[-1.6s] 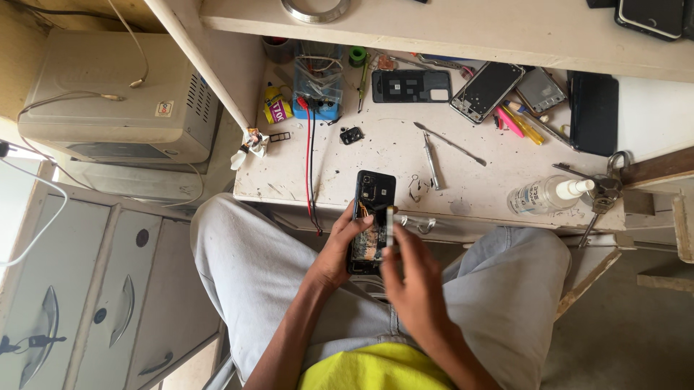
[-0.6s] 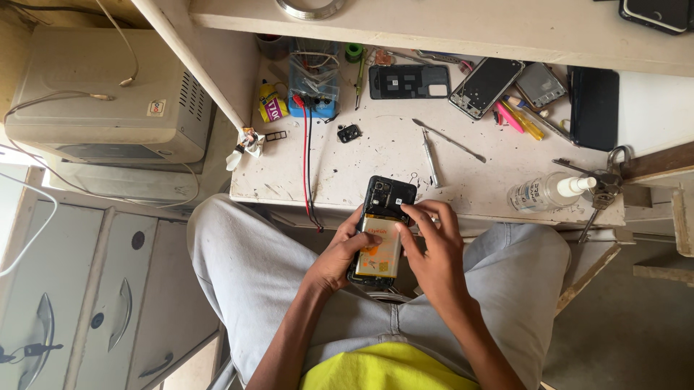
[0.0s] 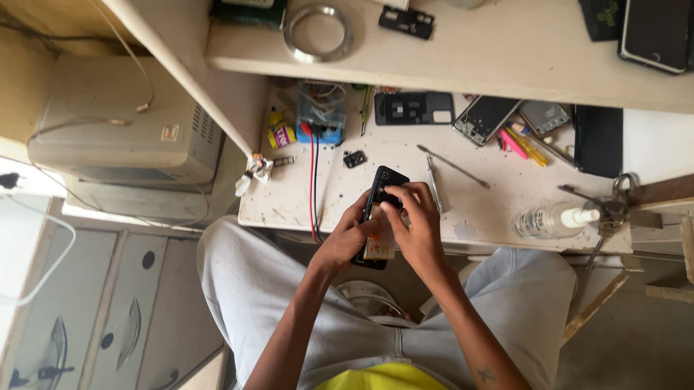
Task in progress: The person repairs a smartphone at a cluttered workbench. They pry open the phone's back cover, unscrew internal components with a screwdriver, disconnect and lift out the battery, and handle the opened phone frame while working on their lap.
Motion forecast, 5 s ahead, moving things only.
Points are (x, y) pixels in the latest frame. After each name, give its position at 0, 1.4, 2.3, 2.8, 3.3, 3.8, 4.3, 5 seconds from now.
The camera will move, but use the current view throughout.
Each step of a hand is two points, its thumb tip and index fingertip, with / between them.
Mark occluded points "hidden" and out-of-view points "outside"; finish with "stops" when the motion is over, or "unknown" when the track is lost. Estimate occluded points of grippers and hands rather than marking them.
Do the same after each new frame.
opened black smartphone: (380, 217) (371, 198) (365, 202) (356, 203) (356, 212) (367, 217) (363, 221) (366, 232)
phone battery with orange label: (378, 234) (372, 213) (371, 217) (372, 208) (393, 215) (394, 227) (394, 230) (375, 237)
left hand: (380, 225)/(388, 190) (375, 207)/(380, 175) (369, 211)/(368, 175) (357, 200)/(362, 175) (358, 205)/(366, 205) (372, 205)/(377, 215) (366, 206)/(369, 212) (367, 199)/(370, 227)
right hand: (384, 205)/(389, 190) (386, 179)/(390, 176) (371, 206)/(380, 193) (374, 224)/(373, 202) (389, 215)/(399, 184) (384, 198)/(406, 203) (385, 213)/(401, 206) (364, 237)/(378, 219)

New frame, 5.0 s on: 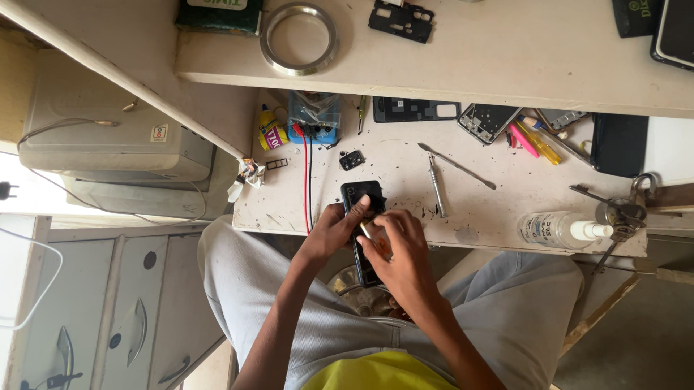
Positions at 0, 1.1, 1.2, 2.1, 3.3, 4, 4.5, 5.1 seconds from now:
left hand: (366, 199)/(371, 225) (350, 196)/(352, 232) (343, 198)/(364, 219) (343, 214)/(356, 221) (338, 218)/(344, 211) (353, 233)/(367, 215) (346, 232)/(357, 214) (352, 233)/(368, 216)
right hand: (364, 240)/(378, 222) (360, 258)/(359, 226) (359, 258)/(361, 226) (359, 261)/(359, 229) (358, 258)/(359, 228) (360, 247)/(373, 215) (373, 269)/(367, 229) (373, 270)/(363, 234)

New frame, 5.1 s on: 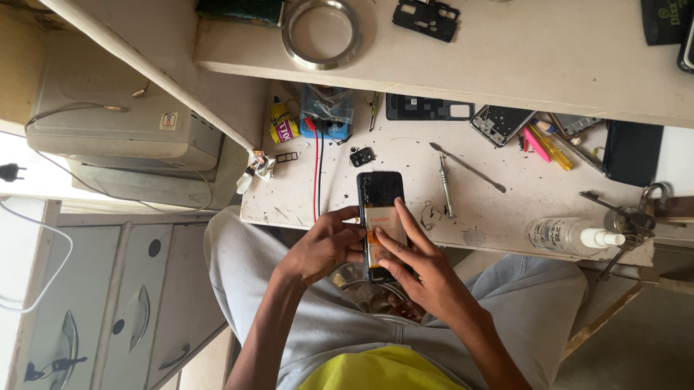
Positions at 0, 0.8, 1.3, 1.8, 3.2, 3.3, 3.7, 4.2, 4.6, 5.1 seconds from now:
opened black smartphone: (383, 225) (391, 239) (388, 249) (385, 248) (381, 226) (380, 222) (386, 204) (382, 193) stops
phone battery with orange label: (385, 237) (392, 255) (389, 262) (385, 262) (379, 243) (379, 239) (383, 220) (381, 208) stops
left hand: (362, 229)/(377, 213) (382, 230)/(385, 220) (387, 228)/(390, 229) (384, 229)/(385, 225) (383, 228)/(387, 194) (383, 223)/(386, 191) (390, 205)/(395, 182) (380, 188)/(396, 165) stops
right hand: (381, 268)/(373, 232) (408, 242)/(415, 213) (408, 242)/(410, 224) (407, 235)/(409, 228) (405, 206)/(408, 198) (404, 202)/(408, 195) (396, 191)/(412, 165) (404, 221)/(415, 192) (413, 233)/(415, 201) (400, 237)/(405, 213)

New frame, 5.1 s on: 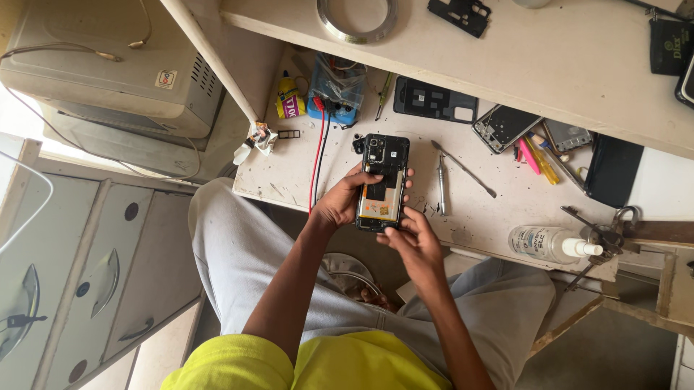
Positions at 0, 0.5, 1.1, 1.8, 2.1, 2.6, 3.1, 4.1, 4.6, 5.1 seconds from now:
silver precision screwdriver: (441, 185) (441, 185) (441, 185) (441, 185) (441, 185) (441, 185) (441, 185) (441, 185) (428, 230) (396, 237)
right hand: (391, 230)/(398, 208) (379, 230)/(389, 212) (378, 232)/(387, 212) (378, 237)/(377, 225) (378, 234)/(374, 223) (385, 229)/(388, 225) (373, 233)/(373, 225) (437, 209)/(449, 206) (432, 241)/(435, 230) (398, 249)/(404, 238)

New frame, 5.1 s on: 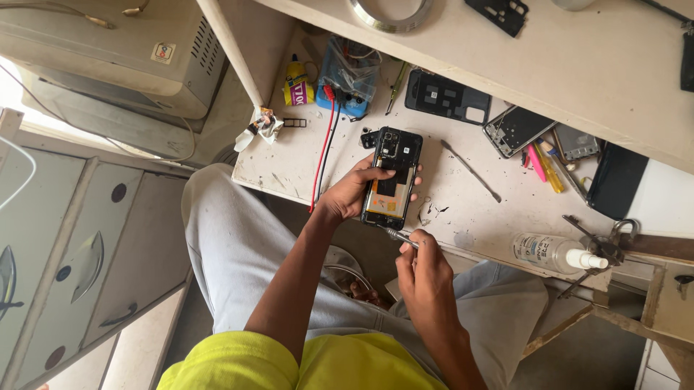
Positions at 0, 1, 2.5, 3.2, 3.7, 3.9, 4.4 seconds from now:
right hand: (403, 249)/(410, 238) (395, 235)/(407, 240) (401, 239)/(403, 231) (397, 244)/(406, 236) (398, 243)/(404, 236) (402, 244)/(405, 233) (394, 244)/(402, 230)

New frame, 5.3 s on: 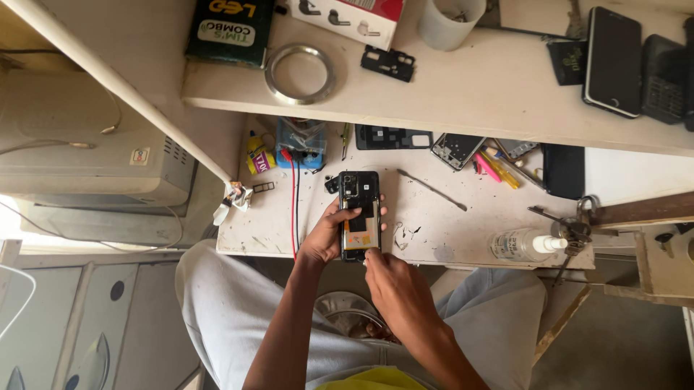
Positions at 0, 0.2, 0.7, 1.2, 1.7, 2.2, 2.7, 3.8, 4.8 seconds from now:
opened black smartphone: (359, 216) (360, 216) (359, 217) (359, 217) (360, 209) (368, 162) (377, 164) (342, 177) (346, 179)
phone battery with orange label: (360, 229) (361, 229) (359, 229) (359, 229) (362, 222) hidden hidden (347, 195) (352, 195)
silver precision screwdriver: (367, 261) (368, 262) (369, 260) (370, 259) (379, 254) (412, 236) (417, 254) (396, 251) (398, 254)
left hand: (360, 212)/(372, 187) (360, 211)/(371, 188) (359, 213)/(369, 190) (359, 211)/(370, 189) (363, 204)/(371, 184) (367, 183)/(372, 143) (368, 187)/(386, 139) (354, 174)/(347, 146) (343, 186)/(348, 141)
right hand: (368, 266)/(372, 257) (368, 267)/(371, 250) (366, 264)/(372, 255) (370, 269)/(373, 243) (372, 258)/(379, 241) (414, 247)/(413, 238) (421, 264)/(422, 255) (402, 260)/(397, 252) (401, 263)/(405, 252)

